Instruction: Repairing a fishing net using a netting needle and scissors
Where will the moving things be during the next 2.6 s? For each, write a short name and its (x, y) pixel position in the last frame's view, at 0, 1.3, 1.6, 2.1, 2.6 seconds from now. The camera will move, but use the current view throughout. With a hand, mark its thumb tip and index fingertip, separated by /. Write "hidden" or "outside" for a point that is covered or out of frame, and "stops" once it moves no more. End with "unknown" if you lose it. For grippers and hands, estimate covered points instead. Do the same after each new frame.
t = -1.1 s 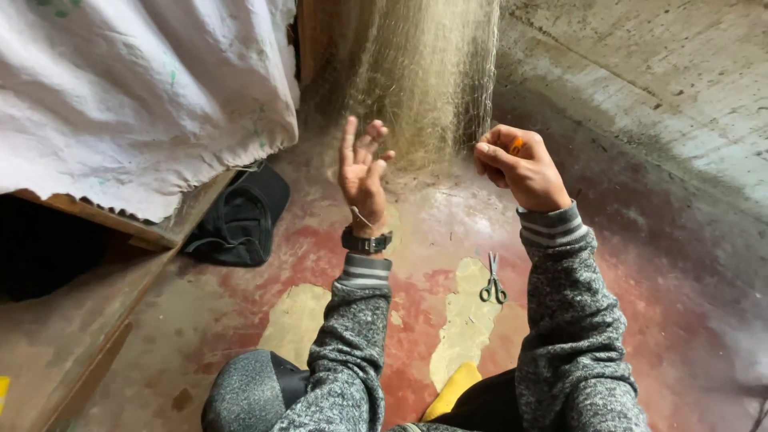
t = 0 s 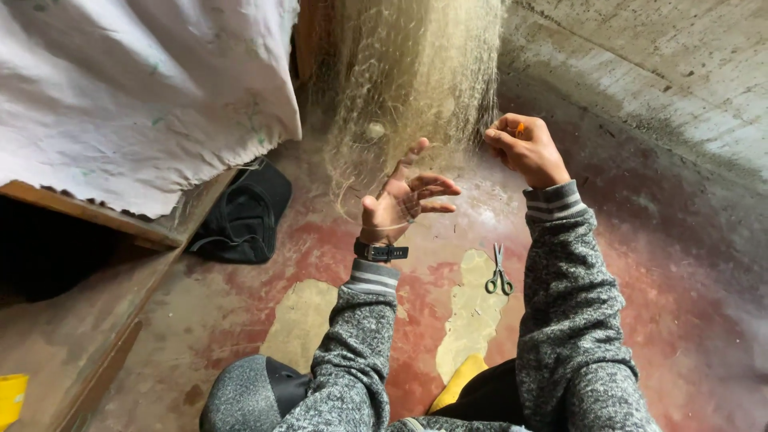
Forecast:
pale translucent fishing net: (414, 90) (420, 74) (403, 65) (408, 69) (405, 78)
orange netting needle: (518, 128) (547, 144) (525, 132) (526, 129) (504, 129)
left hand: (357, 205)/(420, 140) (279, 143)/(350, 89) (278, 209)/(349, 110) (318, 215)/(397, 126) (451, 220)/(453, 142)
right hand: (487, 131)/(488, 137) (505, 152)/(501, 160) (491, 139)/(488, 149) (490, 137)/(489, 146) (464, 128)/(463, 118)

